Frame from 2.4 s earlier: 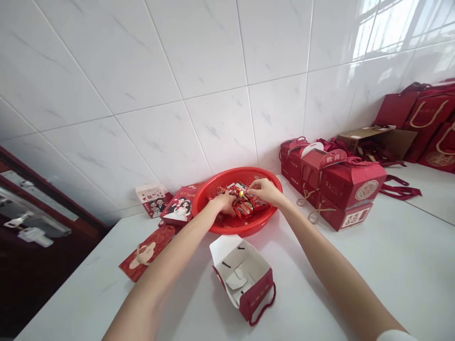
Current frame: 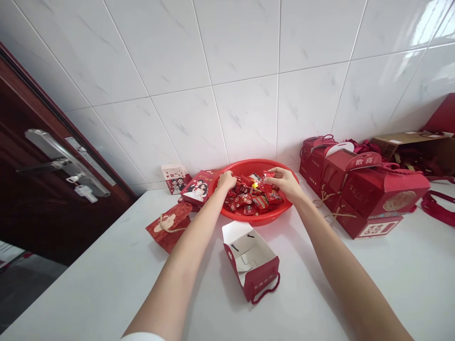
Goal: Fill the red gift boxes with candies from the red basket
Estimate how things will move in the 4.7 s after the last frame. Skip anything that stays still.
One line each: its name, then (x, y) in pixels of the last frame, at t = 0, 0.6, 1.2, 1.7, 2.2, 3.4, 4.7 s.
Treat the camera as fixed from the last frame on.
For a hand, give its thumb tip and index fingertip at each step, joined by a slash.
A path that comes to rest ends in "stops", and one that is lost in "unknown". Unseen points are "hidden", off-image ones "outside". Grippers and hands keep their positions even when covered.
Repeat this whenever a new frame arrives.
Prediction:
left hand: (234, 182)/(235, 177) (254, 189)/(248, 188) (259, 188)/(259, 185) (246, 170)/(249, 174) unknown
right hand: (263, 180)/(266, 176) (262, 173)/(267, 177) (260, 178)/(264, 177) (263, 176)/(270, 179) (270, 169)/(272, 175) (265, 171)/(264, 174) (260, 187)/(261, 180)

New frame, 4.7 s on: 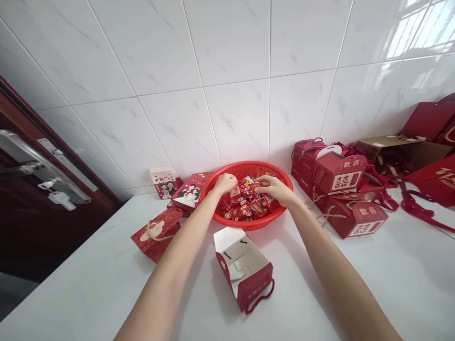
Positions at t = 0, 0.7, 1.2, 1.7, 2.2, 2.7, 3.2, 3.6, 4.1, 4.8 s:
handful of red wrapped candies: hidden hidden hidden hidden hidden hidden (248, 182) (244, 182) (236, 175) (220, 204)
handful of red wrapped candies: hidden hidden hidden hidden hidden (263, 178) (261, 178) (260, 177) (262, 178) (248, 189)
left hand: (234, 183)/(234, 186) (256, 186)/(255, 191) (257, 183)/(256, 180) (236, 201)/(245, 200) (239, 206)/(239, 202) (249, 189)/(244, 191) (257, 191)/(253, 187) (258, 187)/(254, 189) (250, 174)/(246, 178) (235, 200)/(239, 196)
right hand: (254, 190)/(255, 183) (252, 181)/(255, 188) (252, 176)/(256, 184) (258, 172)/(262, 178) (256, 172)/(262, 177) (257, 172)/(261, 178) (252, 184)/(258, 181) (253, 183)/(260, 181) (254, 180)/(259, 181) (243, 188)/(249, 187)

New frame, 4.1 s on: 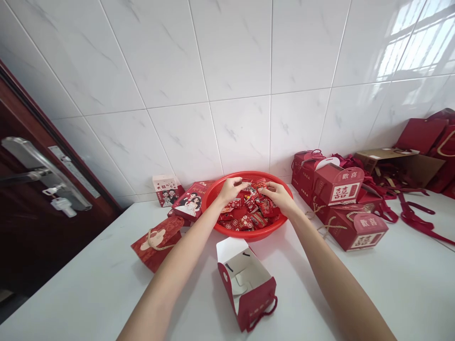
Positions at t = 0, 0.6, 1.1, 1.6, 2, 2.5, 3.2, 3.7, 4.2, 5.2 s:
small red gift box with red cord handles: (247, 284) (247, 284) (247, 284) (248, 290) (242, 297) (246, 297) (245, 288) (245, 295) (245, 301) (240, 286)
handful of red wrapped candies: (239, 185) (224, 212) (235, 297) (235, 297) (235, 297) (235, 297) (237, 302) (234, 312) hidden hidden
handful of red wrapped candies: (264, 188) (250, 198) (237, 236) (245, 242) (234, 239) (241, 265) (246, 282) (243, 288) hidden hidden
left hand: (252, 183)/(248, 187) (238, 209)/(241, 205) (232, 268)/(240, 254) (225, 290)/(235, 246) (237, 253)/(234, 266) (227, 285)/(232, 272) (218, 303)/(229, 272) (212, 313)/(230, 275) outside/(238, 308) (241, 286)/(232, 268)
right hand: (256, 189)/(261, 190) (247, 197)/(251, 196) (236, 248)/(236, 245) (227, 225)/(223, 216) (229, 229)/(222, 218) (242, 259)/(239, 268) (267, 278)/(258, 260) (271, 303)/(271, 265) (263, 279)/(259, 258) (268, 271)/(272, 266)

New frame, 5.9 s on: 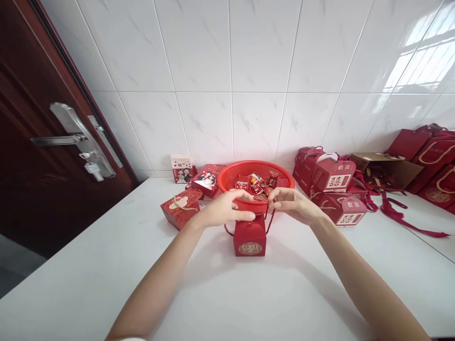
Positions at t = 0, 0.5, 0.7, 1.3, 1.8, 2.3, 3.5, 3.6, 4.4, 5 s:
small red gift box with red cord handles: (250, 236) (257, 239) (260, 237) (270, 234) (373, 207) (385, 204) (375, 206) stops
red gift box with wedding couple picture: (207, 179) (207, 179) (207, 179) (207, 179) (207, 179) (207, 179) (207, 179) (209, 179) (226, 183) (267, 230)
left hand: (256, 217)/(252, 204) (271, 222)/(274, 190) (266, 236)/(260, 193) (272, 236)/(268, 206) (270, 229)/(270, 228) (271, 240)/(269, 238) (228, 182)/(229, 180) (217, 180)/(217, 173) (205, 172)/(220, 175) (247, 210)/(267, 225)
right hand: (273, 207)/(271, 202) (255, 208)/(262, 213) (258, 208)/(263, 213) (266, 204)/(274, 209) (424, 162)/(435, 168) (394, 170)/(403, 178) (286, 228)/(283, 228) (286, 229)/(283, 231) (286, 225)/(282, 219) (308, 218)/(300, 220)

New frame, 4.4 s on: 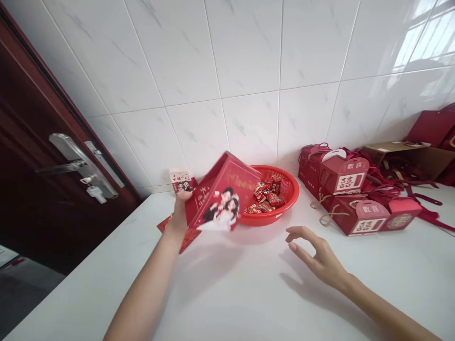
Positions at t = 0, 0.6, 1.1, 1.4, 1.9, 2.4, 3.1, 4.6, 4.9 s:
red gift box with wedding couple picture: (222, 197) (270, 249) (291, 255) (290, 267) (284, 262) (282, 264) (283, 262) (272, 254) (265, 245)
left hand: (195, 189)/(214, 189) (246, 227)/(270, 242) (260, 238)/(266, 232) (279, 239)/(280, 234) (280, 242)/(279, 229) (275, 234)/(283, 238) (271, 246)/(281, 235) (262, 235)/(270, 224) (256, 224)/(262, 220)
right hand: (292, 241)/(286, 233) (315, 235)/(307, 236) (322, 224)/(317, 235) (314, 226)/(309, 237) (306, 233)/(295, 238) (298, 249)/(293, 242) (300, 237)/(290, 229) (285, 234)/(276, 218) (269, 219)/(266, 210)

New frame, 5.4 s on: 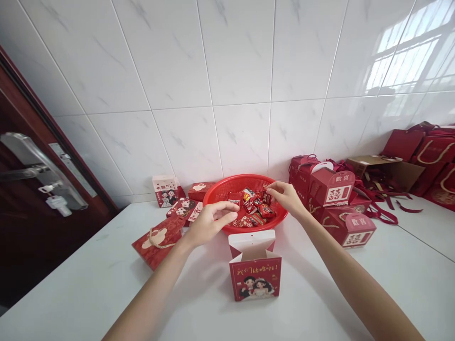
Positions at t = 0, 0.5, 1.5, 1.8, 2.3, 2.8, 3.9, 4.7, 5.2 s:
left hand: (240, 213)/(242, 211) (251, 228)/(258, 210) (255, 211)/(252, 208) (242, 191)/(241, 183) (253, 220)/(258, 211) unknown

